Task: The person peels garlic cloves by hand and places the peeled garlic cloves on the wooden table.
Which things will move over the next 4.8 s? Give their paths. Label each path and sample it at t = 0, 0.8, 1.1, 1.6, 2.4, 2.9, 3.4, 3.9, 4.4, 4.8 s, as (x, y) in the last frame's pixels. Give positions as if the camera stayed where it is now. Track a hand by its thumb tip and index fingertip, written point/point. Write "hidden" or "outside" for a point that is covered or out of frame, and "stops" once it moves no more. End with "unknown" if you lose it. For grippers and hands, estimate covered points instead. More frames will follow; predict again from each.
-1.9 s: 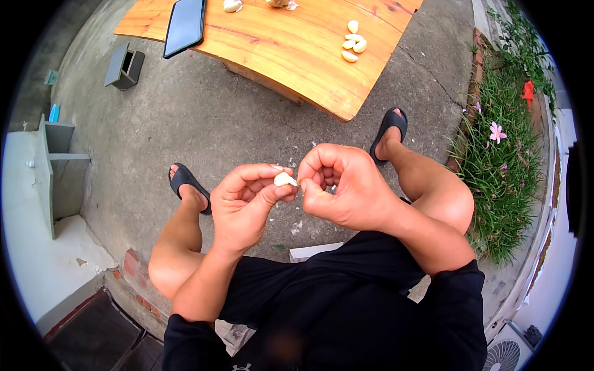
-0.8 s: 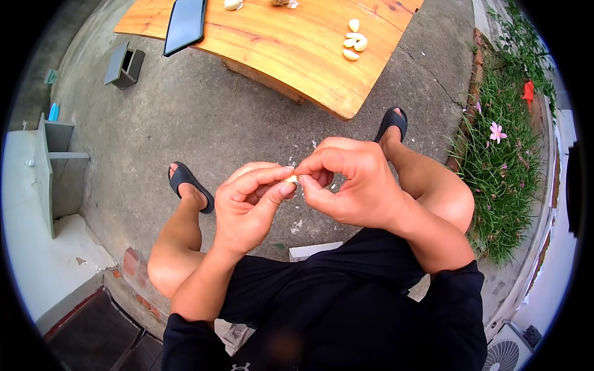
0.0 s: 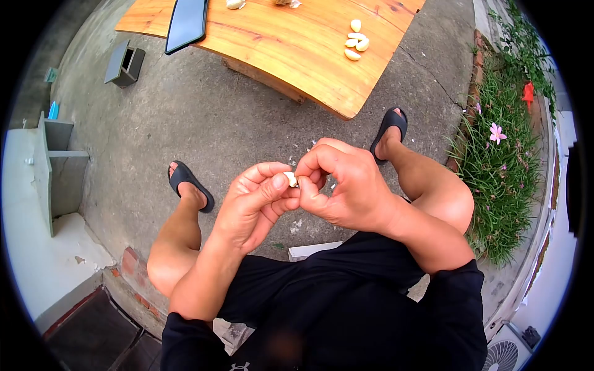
left hand: (278, 177)/(287, 167) (268, 171)/(281, 157) (271, 173)/(285, 163) (274, 173)/(288, 170) (275, 174)/(289, 178) (283, 181)/(291, 172) stops
right hand: (301, 181)/(309, 176) (326, 175)/(328, 172) (309, 181)/(304, 172) (305, 184)/(300, 177) (301, 185)/(295, 177) (300, 179)/(292, 176) stops

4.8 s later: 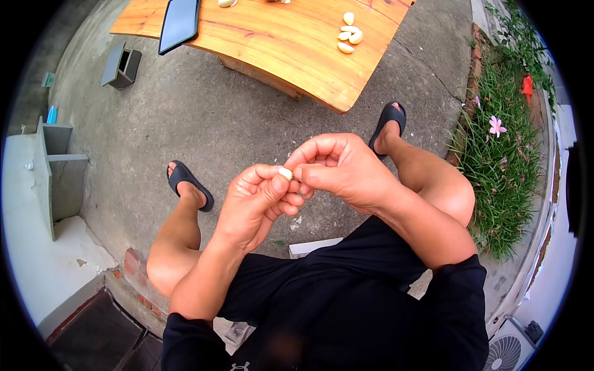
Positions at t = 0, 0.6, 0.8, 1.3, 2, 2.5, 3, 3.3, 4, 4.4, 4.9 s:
left hand: (277, 177)/(286, 171) (276, 177)/(282, 163) (279, 179)/(285, 166) (280, 178)/(286, 169) (269, 170)/(280, 164) (275, 176)/(288, 166) (272, 179)/(276, 166) (284, 189)/(281, 181) (273, 184)/(272, 179) (275, 185)/(274, 180) (271, 183)/(276, 175)
right hand: (295, 172)/(289, 170) (295, 172)/(291, 171) (296, 174)/(296, 172) (301, 184)/(308, 173) (308, 175)/(304, 167) (304, 184)/(298, 173) (291, 181)/(291, 161) (293, 189)/(292, 183) (289, 184)/(283, 180) (292, 191)/(282, 180) (293, 189)/(278, 176)

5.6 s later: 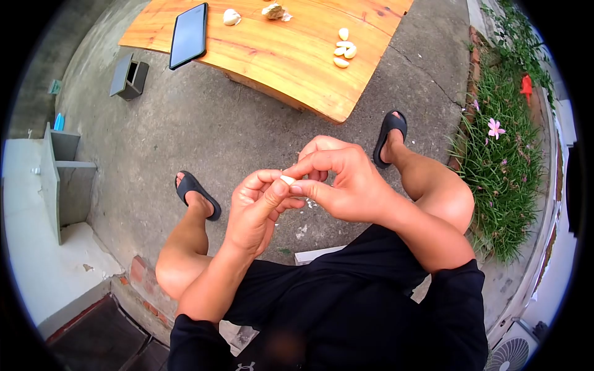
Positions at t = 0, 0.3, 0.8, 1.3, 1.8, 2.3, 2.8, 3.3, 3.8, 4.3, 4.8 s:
left hand: (280, 180)/(287, 175) (274, 178)/(286, 173) (271, 179)/(283, 179) (275, 183)/(282, 173) (279, 186)/(286, 175) (277, 191)/(282, 175) (288, 192)/(283, 173) (290, 192)/(287, 177) (282, 186)/(284, 174) (284, 186)/(284, 179) (279, 185)/(280, 180)
right hand: (299, 189)/(293, 177) (298, 189)/(289, 176) (309, 186)/(297, 180) (302, 184)/(298, 173) (306, 180)/(302, 177) (310, 172)/(309, 169) (302, 179)/(301, 175) (305, 175)/(307, 173) (310, 167)/(305, 161) (296, 179)/(292, 180) (295, 180)/(289, 180)

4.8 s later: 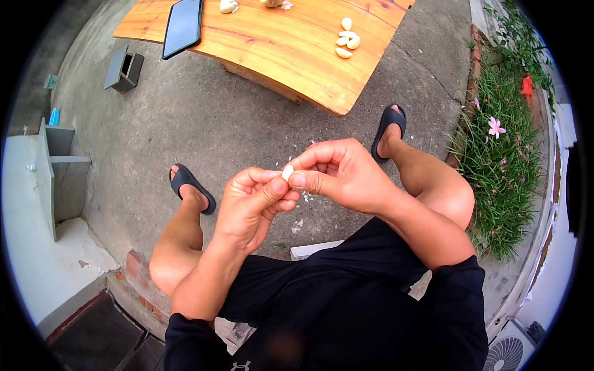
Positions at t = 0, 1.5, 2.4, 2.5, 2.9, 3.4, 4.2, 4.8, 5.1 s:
small garlic clove: (288, 173) (285, 173) (286, 174) (288, 175) (286, 174) (286, 176) (285, 181) stops
left hand: (276, 181)/(277, 176) (269, 175)/(281, 177) (281, 185)/(285, 168) (281, 184)/(288, 168) (272, 179)/(288, 169) (276, 180)/(285, 161) (274, 185)/(283, 171) stops
right hand: (294, 176)/(287, 176) (297, 173)/(291, 173) (299, 178)/(300, 177) (300, 176)/(303, 173) (304, 172)/(305, 171) (305, 175)/(298, 166) (296, 177)/(290, 180) (297, 189)/(292, 186) (297, 190)/(289, 186)

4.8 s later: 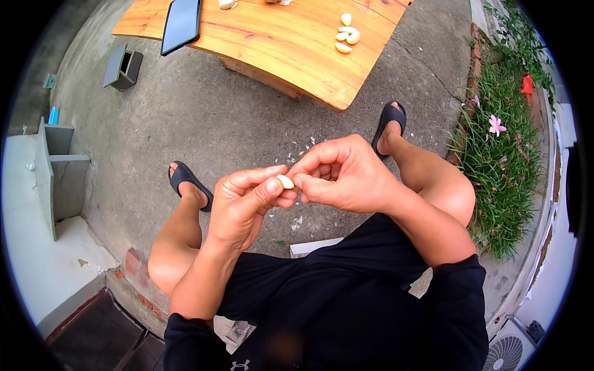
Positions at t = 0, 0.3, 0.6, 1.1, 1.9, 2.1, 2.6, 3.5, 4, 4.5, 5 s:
left hand: (272, 182)/(282, 168) (273, 183)/(282, 168) (275, 185)/(283, 170) (275, 180)/(276, 159) (277, 188)/(278, 167) (278, 187)/(280, 168) (278, 190)/(280, 170) (278, 188)/(280, 169) (279, 191)/(281, 172) (279, 189)/(276, 168) (287, 188)/(284, 169)
right hand: (297, 184)/(291, 181) (297, 185)/(289, 181) (296, 184)/(291, 183) (298, 180)/(294, 170) (303, 186)/(296, 177) (298, 188)/(294, 179) (303, 186)/(297, 183) (305, 186)/(300, 180) (307, 188)/(303, 184) (308, 185)/(301, 173) (308, 183)/(313, 175)

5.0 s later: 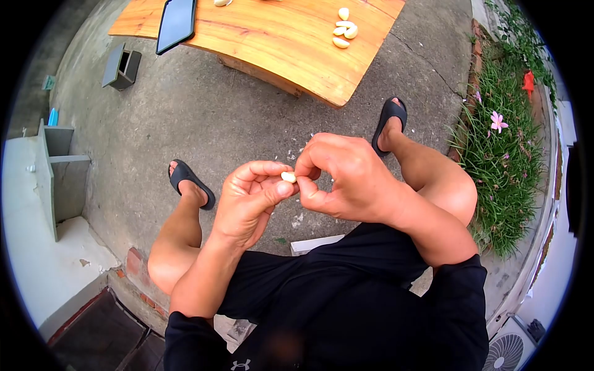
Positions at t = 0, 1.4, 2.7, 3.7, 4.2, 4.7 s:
right hand: (305, 182)/(311, 174) (304, 182)/(304, 173) (298, 178)/(297, 178) (302, 173)/(302, 168) (300, 180)/(296, 172) (300, 176)/(303, 171)

